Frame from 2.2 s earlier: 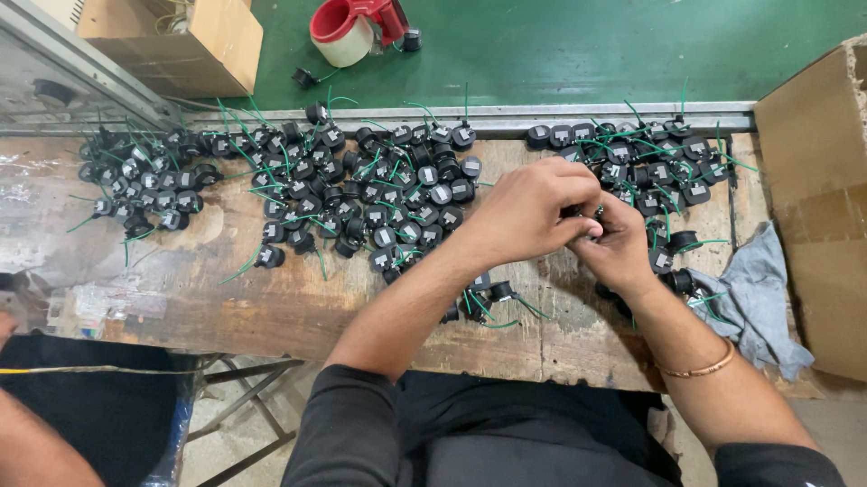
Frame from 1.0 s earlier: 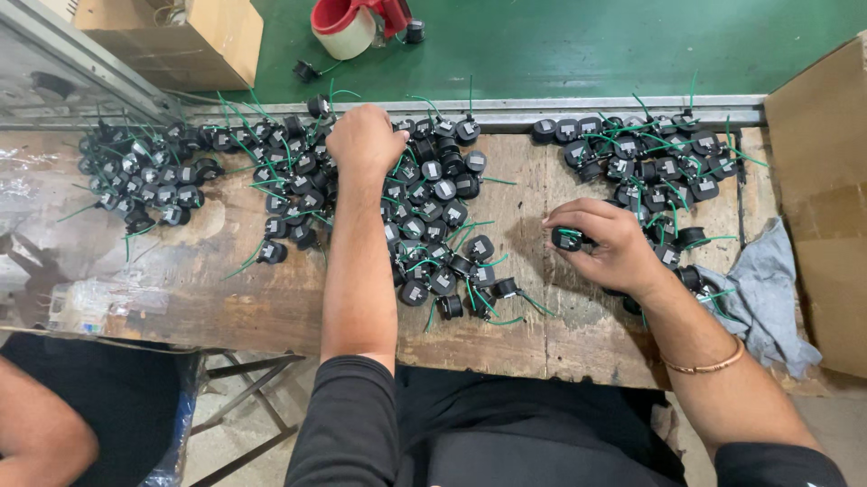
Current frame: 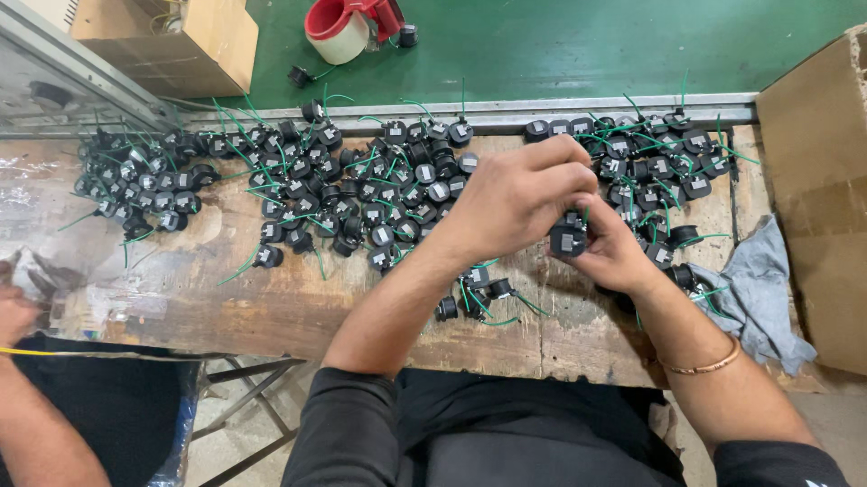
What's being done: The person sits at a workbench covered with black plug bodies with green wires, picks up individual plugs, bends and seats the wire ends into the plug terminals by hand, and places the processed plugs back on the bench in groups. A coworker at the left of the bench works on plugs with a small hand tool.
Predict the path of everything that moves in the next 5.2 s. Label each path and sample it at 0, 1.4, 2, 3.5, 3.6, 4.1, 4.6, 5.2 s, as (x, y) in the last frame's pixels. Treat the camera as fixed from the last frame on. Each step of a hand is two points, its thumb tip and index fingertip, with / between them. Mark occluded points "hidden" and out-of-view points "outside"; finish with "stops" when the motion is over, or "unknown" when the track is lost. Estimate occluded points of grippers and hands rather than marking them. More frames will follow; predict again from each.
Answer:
black plug with green wire: (568, 241) (591, 232) (602, 231) (616, 234) (618, 234) (606, 234) (617, 235) (646, 203)
black plug with green wire: hidden hidden hidden (577, 217) (578, 217) (573, 218) (579, 218) (629, 180)
black plug with green wire: hidden hidden hidden (417, 132) (417, 132) (417, 132) (417, 132) (478, 173)
left hand: (582, 198)/(584, 183) (548, 180)/(536, 152) (379, 129)/(367, 116) (575, 191)/(596, 174) (572, 195)/(591, 181) (590, 210)/(562, 186) (541, 184)/(501, 170) (438, 127)/(432, 120)
right hand: (549, 252)/(554, 203) (562, 237)/(574, 221) (556, 232)/(582, 223) (566, 239)/(580, 202) (569, 240)/(581, 200) (563, 227)/(580, 194) (568, 234)/(583, 200) (621, 203)/(624, 161)

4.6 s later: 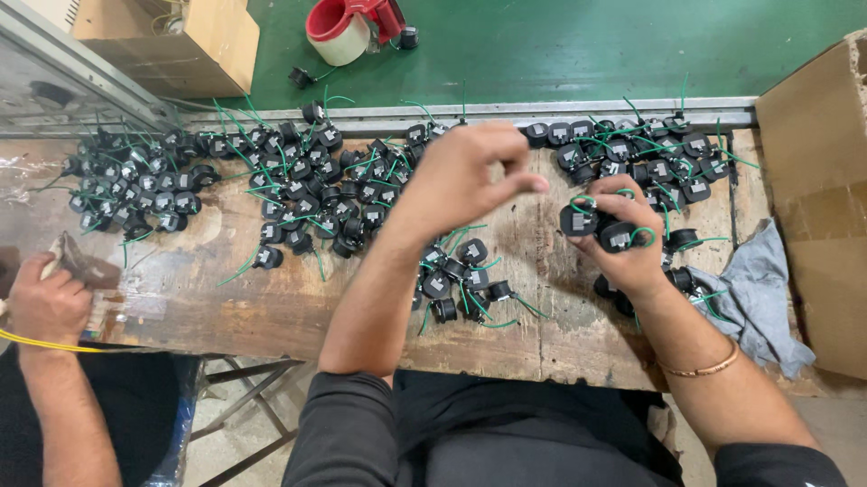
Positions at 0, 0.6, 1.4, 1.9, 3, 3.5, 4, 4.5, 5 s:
black plug with green wire: (616, 238) (648, 206) (624, 227) (652, 213) (800, 147) hidden hidden hidden hidden
black plug with green wire: (578, 221) (628, 183) (601, 206) (635, 191) (763, 145) hidden hidden hidden hidden
black plug with green wire: (417, 135) (478, 176) (568, 237) (598, 216) (732, 166) hidden hidden hidden hidden
left hand: (541, 187)/(500, 172) (439, 129)/(433, 122) (586, 193)/(599, 178) (591, 211)/(586, 195) (559, 163)/(549, 149) (530, 134)/(521, 123) (503, 124)/(494, 109) (445, 158)/(456, 147) (445, 160)/(456, 146)
right hand: (567, 236)/(582, 202) (620, 206)/(623, 164) (590, 235)/(591, 178) (616, 218)/(628, 172) (785, 175)/(798, 138) unknown

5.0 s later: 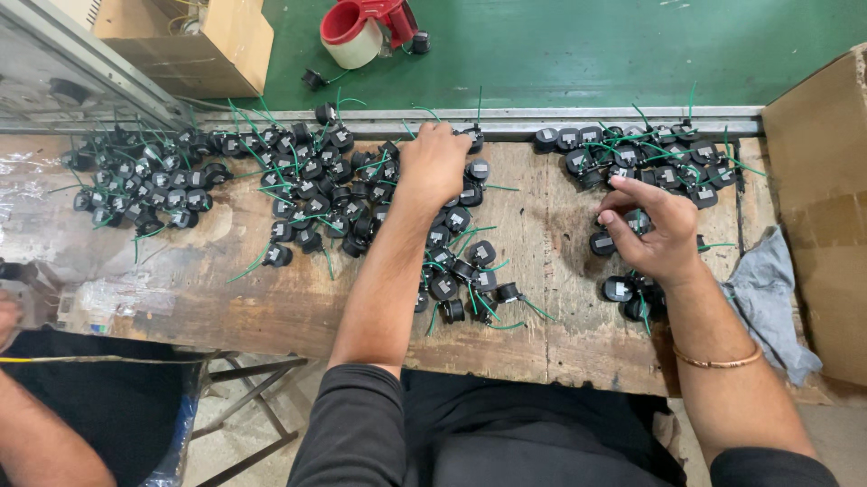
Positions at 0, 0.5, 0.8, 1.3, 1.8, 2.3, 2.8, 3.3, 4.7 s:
black plug with green wire: hidden hidden hidden hidden (454, 106) (615, 205) (626, 238) (630, 225) (645, 204)
left hand: (453, 163)/(463, 150) (436, 163)/(445, 156) (453, 150)/(454, 127) (449, 151)/(455, 142) (450, 120)/(465, 87) (620, 226)/(614, 166) (621, 217)/(645, 198) (600, 189)/(609, 169) (468, 102)/(457, 91)
right hand: (605, 211)/(615, 178) (604, 209)/(613, 179) (604, 211)/(612, 181) (602, 212)/(610, 181) (603, 212)/(613, 180) (607, 215)/(615, 178) (625, 260)/(616, 217) (629, 248)/(615, 207) (618, 222)/(644, 187)

